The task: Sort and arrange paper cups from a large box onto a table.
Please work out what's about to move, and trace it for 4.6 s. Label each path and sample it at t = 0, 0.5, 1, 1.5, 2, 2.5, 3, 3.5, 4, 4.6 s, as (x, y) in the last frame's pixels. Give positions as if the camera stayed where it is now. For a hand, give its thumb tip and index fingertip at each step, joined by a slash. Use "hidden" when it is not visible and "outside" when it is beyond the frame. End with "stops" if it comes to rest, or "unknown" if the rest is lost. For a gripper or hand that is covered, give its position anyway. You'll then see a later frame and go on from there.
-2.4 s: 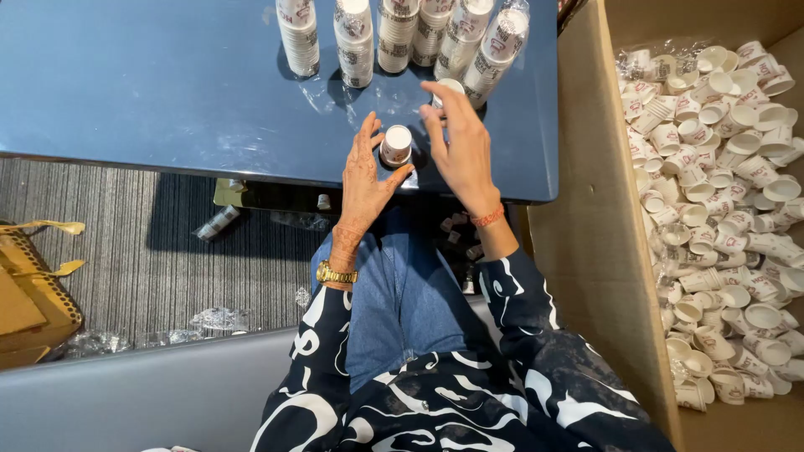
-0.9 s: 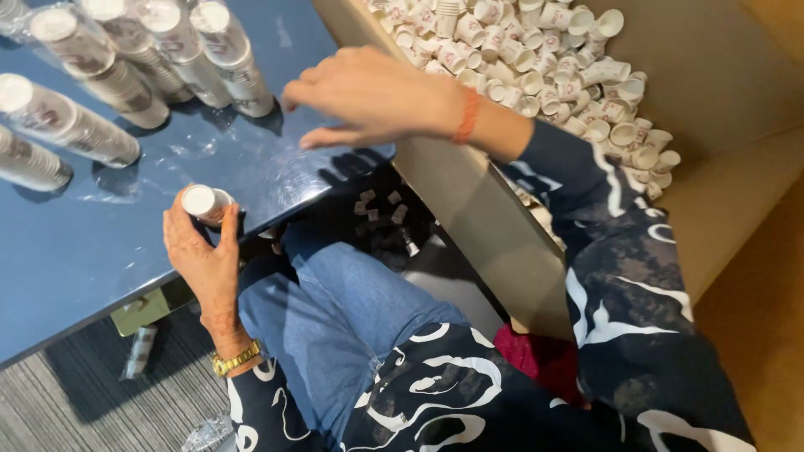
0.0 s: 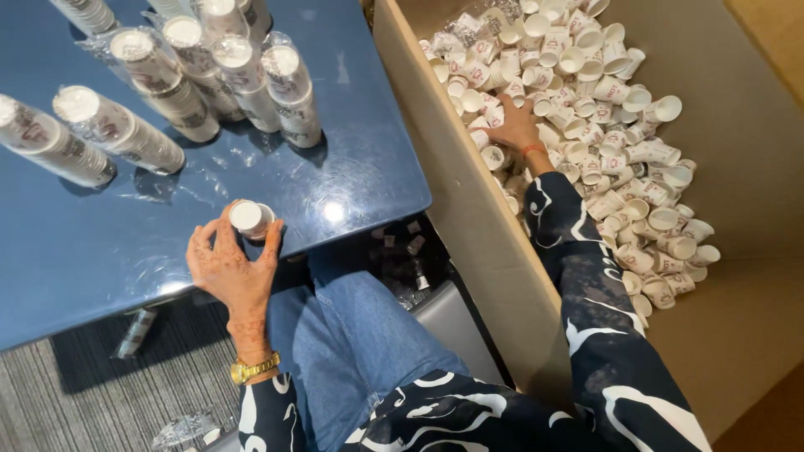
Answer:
growing stack of upside-down paper cups: (251, 220) (242, 210) (229, 225) (223, 232) (210, 245) (203, 245) (195, 258) stops
paper cup with red HOT print: hidden hidden hidden (199, 186) (120, 242) stops
white paper cup with red print: hidden hidden hidden hidden hidden (232, 184) (239, 187) (237, 233) (253, 239) (174, 266)
nested paper cups with red print: hidden hidden hidden hidden hidden hidden hidden (295, 255) (295, 255) (319, 218)
short stack of nested paper cups: hidden hidden hidden hidden (166, 265) (144, 286) (117, 313) (83, 347) stops
left hand: (281, 220)/(237, 205) (280, 205)/(236, 188) (277, 210)/(235, 195) (274, 216)/(226, 197) (271, 222)/(191, 201) (267, 220)/(188, 202) (271, 229)/(183, 206) (233, 241)/(218, 226) (255, 253)/(245, 248) (198, 273)/(166, 252)
right hand: (473, 133)/(500, 93) (491, 122)/(524, 78) (479, 79)/(512, 7) (288, 188)/(234, 137) (271, 209)/(230, 152) (261, 195)/(225, 160) (253, 206)/(249, 158) (256, 252)/(215, 211) (268, 263)/(246, 220) (333, 229)/(317, 191)

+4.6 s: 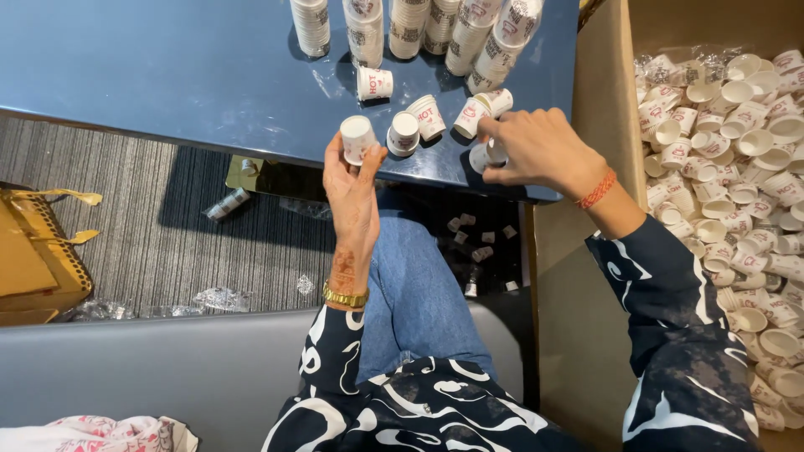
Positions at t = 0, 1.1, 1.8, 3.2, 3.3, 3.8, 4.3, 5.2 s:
growing stack of upside-down paper cups: (403, 133) (403, 133) (417, 122) (410, 149) (410, 149) (410, 149) (416, 130) (414, 134)
nested paper cups with red print: (487, 154) (440, 169) (503, 126) (380, 134) (379, 136) (401, 126) hidden hidden
nested paper cups with red print: (471, 118) (471, 118) (471, 118) (471, 118) (471, 118) (471, 118) (472, 113) (481, 169)
left hand: (377, 151)/(353, 126) (449, 194)/(426, 159) (430, 139)/(395, 113) (396, 146)/(368, 126) (392, 145)/(371, 129) (420, 135)/(386, 113) (435, 138)/(402, 111) (471, 189)/(452, 154)
right hand: (487, 172)/(491, 134) (436, 183)/(444, 152) (491, 73)/(470, 95) (407, 145)/(409, 115) (408, 154)/(407, 125) (444, 148)/(438, 77) (497, 128)/(495, 85) (484, 183)/(476, 161)

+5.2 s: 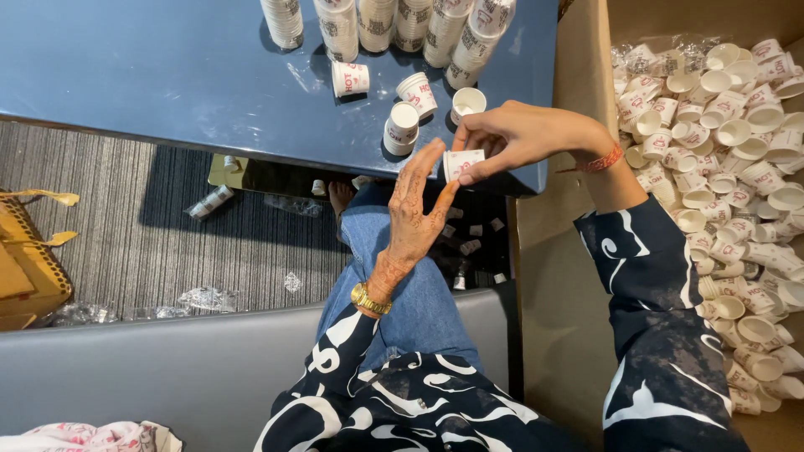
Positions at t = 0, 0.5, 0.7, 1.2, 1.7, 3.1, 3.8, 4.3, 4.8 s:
nested paper cups with red print: (464, 166) (377, 166) (335, 146) (403, 118) hidden hidden hidden hidden hidden
short stack of nested paper cups: (417, 94) (417, 94) (417, 94) (417, 94) (417, 94) (444, 102) (426, 191) (386, 190) (389, 187)
left hand: (456, 185)/(435, 150) (386, 182)/(368, 161) (340, 162)/(336, 143) (417, 132)/(383, 105) (423, 142)/(394, 113) (431, 150)/(401, 115) (417, 205)/(402, 185) (379, 203)/(367, 193) (381, 203)/(371, 193)
right hand: (468, 179)/(461, 157) (428, 135)/(417, 93) (398, 135)/(394, 92) (423, 152)/(425, 80) (464, 130)/(460, 84) (439, 117)/(445, 82) (430, 196)/(431, 178) (435, 130)/(429, 81) (390, 188)/(382, 143)

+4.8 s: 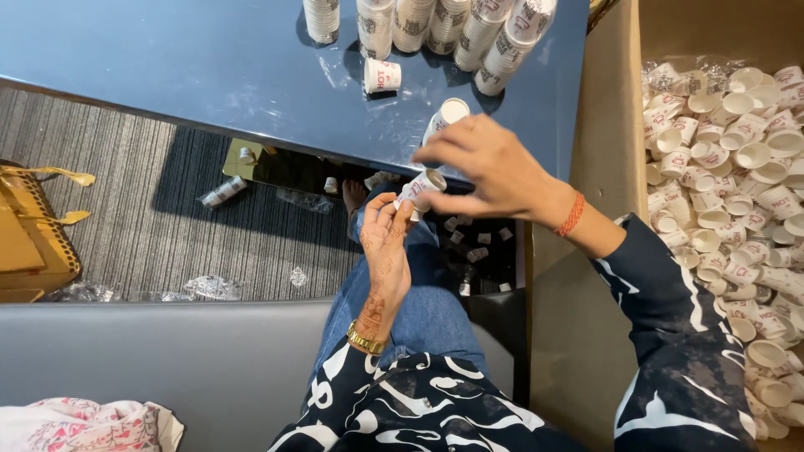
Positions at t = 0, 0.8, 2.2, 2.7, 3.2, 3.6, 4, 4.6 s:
growing stack of upside-down paper cups: (445, 123) (445, 123) (445, 123) (460, 139) (454, 136) (462, 136) (457, 128) (429, 151)
paper cup with red HOT print: (382, 77) (382, 77) (424, 132) (388, 126) (466, 101) hidden hidden hidden
short stack of nested paper cups: (421, 191) (394, 197) hidden hidden hidden hidden hidden hidden
left hand: (406, 206)/(396, 195) (414, 206)/(391, 177) (431, 149)/(425, 145) (401, 149)/(364, 95) (490, 122)/(455, 81) (478, 142)/(452, 107) (470, 140)/(443, 103) (465, 149)/(430, 114)
right hand: (423, 191)/(420, 146) (445, 151)/(459, 81) (448, 160)/(456, 106) (454, 150)/(461, 104) (469, 156)/(491, 63) (487, 180)/(505, 109) (628, 131)/(650, 85) (626, 162)/(659, 137)

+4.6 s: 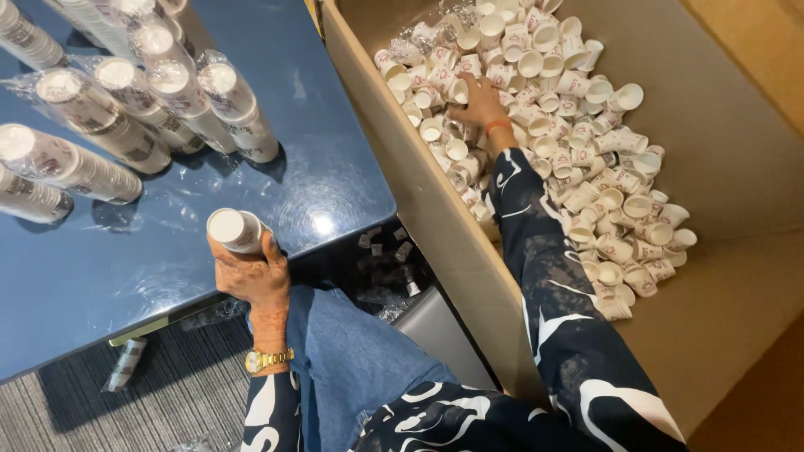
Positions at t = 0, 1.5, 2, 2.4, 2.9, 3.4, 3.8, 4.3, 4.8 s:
growing stack of upside-down paper cups: (237, 235) (248, 205) stops
bunch of nested paper cups: (462, 92) (292, 282) (281, 263) (305, 197) (310, 198) (298, 250) (325, 226) (312, 228) (301, 243)
white paper cup with red print: hidden hidden (256, 280) (183, 213) (249, 182) hidden hidden hidden hidden
left hand: (278, 206)/(220, 199) (260, 283)/(288, 268) (228, 293)/(247, 271) (217, 201)/(140, 181) (282, 198)/(211, 184) (287, 277)/(298, 258) (257, 188)/(202, 183) (292, 252)/(262, 238) (296, 258)/(283, 245)
right hand: (448, 110)/(460, 74) (299, 317)/(303, 260) (284, 295)/(279, 245) (306, 223)/(317, 173) (309, 227)/(325, 176) (301, 273)/(309, 236) (328, 252)/(337, 205) (315, 248)/(335, 207) (298, 262)/(321, 229)

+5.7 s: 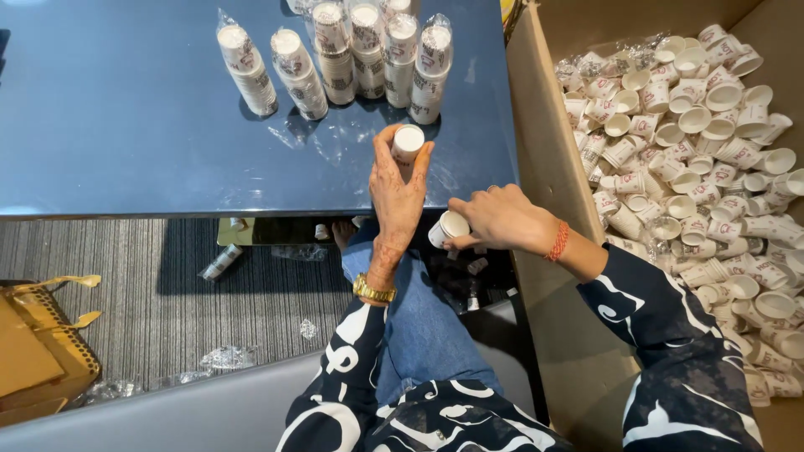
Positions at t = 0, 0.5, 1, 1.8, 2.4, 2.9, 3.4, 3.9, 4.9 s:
growing stack of upside-down paper cups: (406, 151) (400, 157) (400, 157) (416, 149) (405, 162) (410, 147) (368, 128) (352, 143) (352, 143)
bunch of nested paper cups: (448, 230) (420, 223) (399, 195) (448, 215) (422, 210) (445, 227) (441, 193) (411, 218) (427, 184)
left hand: (431, 144)/(405, 127) (399, 235)/(401, 225) (388, 202)/(379, 191) (436, 149)/(401, 127) (423, 229)/(400, 207) (431, 149)/(412, 113) (392, 133)/(349, 94) (398, 220)/(413, 217) (361, 232)/(369, 244)
right hand: (447, 250)/(463, 213) (421, 243)/(444, 218) (401, 222)/(405, 185) (444, 236)/(464, 198) (425, 222)/(444, 203) (433, 250)/(439, 227) (432, 224)/(430, 177) (410, 217)/(389, 202) (428, 197)/(417, 166)

